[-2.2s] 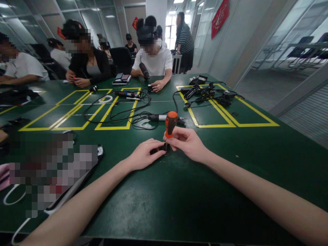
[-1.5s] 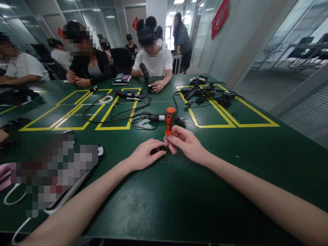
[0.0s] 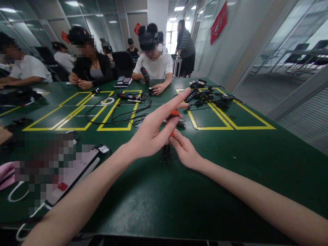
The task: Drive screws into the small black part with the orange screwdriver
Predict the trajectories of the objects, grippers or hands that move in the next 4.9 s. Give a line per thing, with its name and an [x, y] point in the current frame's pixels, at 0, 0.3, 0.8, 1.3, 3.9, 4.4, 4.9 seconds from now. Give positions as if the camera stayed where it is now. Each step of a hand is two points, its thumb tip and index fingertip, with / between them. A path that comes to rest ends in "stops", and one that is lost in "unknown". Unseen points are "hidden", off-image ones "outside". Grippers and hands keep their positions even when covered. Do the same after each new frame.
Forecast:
left hand: [178, 119]/[196, 96] [183, 121]/[185, 117] [175, 127]/[183, 125] [177, 127]/[191, 124] [175, 122]/[187, 123] [174, 123]/[186, 125] [174, 118]/[191, 109]
right hand: [169, 137]/[165, 146] [167, 140]/[166, 147] [170, 152]/[164, 148] [168, 153]/[164, 147] unknown

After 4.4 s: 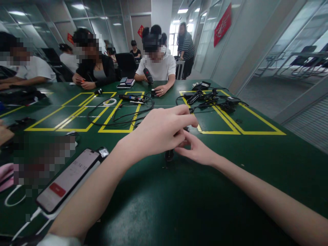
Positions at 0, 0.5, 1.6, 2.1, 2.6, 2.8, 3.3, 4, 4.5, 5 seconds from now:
small black plastic part: [170, 156] [174, 152] [172, 152] [172, 152] [178, 151] stops
left hand: [179, 128]/[191, 129] [178, 122]/[196, 113] [182, 110]/[182, 121] [179, 113]/[175, 117] [178, 109]/[185, 121] [183, 114]/[175, 123] [177, 114]/[182, 119] [183, 108]/[183, 117] [181, 111]/[179, 119] [186, 118]/[169, 117]
right hand: [172, 149]/[174, 144] [170, 158]/[167, 152] [182, 151]/[171, 141] [183, 143]/[174, 140] [171, 154]/[165, 149] [170, 155]/[166, 151] stops

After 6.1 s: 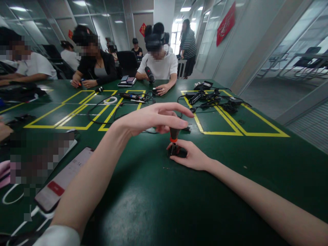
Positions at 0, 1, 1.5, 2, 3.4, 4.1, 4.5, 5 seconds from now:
orange and black screwdriver: [174, 134] [178, 127] [175, 126] [172, 123] [176, 126] [176, 127] [176, 127] [173, 129]
left hand: [190, 127]/[189, 123] [187, 107]/[185, 128] [181, 110]/[179, 127] [182, 105]/[179, 124] [182, 108]/[182, 126] [185, 109]/[181, 122] [189, 112]/[183, 125] [187, 117]/[184, 120]

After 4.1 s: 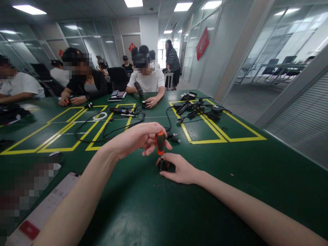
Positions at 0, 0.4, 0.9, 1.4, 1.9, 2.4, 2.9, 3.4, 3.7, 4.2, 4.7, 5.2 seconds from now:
left hand: [166, 127]/[166, 138] [170, 131]/[168, 142] [168, 136]/[168, 136] [166, 135]/[167, 135] [167, 130]/[166, 137] [166, 131]/[165, 138] [166, 130]/[164, 138] [167, 132]/[165, 138] [166, 132]/[168, 135] [166, 133]/[167, 135] [166, 130]/[166, 141] [165, 129]/[167, 141]

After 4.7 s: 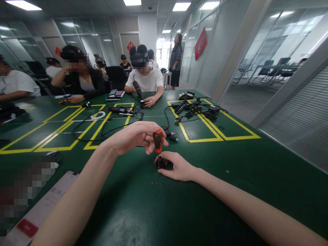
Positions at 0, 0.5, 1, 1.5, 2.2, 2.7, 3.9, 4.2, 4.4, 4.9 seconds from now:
left hand: [164, 128]/[164, 139] [163, 128]/[165, 139] [170, 128]/[168, 139] [170, 126]/[166, 137] [163, 118]/[165, 136] [164, 122]/[164, 136] [165, 128]/[169, 135] [163, 122]/[165, 137] [162, 122]/[163, 135] [161, 118]/[162, 136]

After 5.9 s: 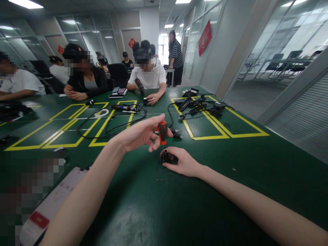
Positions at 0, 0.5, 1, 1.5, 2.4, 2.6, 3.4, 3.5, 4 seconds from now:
left hand: [169, 116]/[171, 136] [168, 118]/[172, 129] [165, 114]/[166, 131] [166, 114]/[167, 136] [170, 120]/[175, 124] [170, 116]/[171, 136] [164, 113]/[167, 136] [165, 116]/[168, 135] [164, 115]/[167, 139]

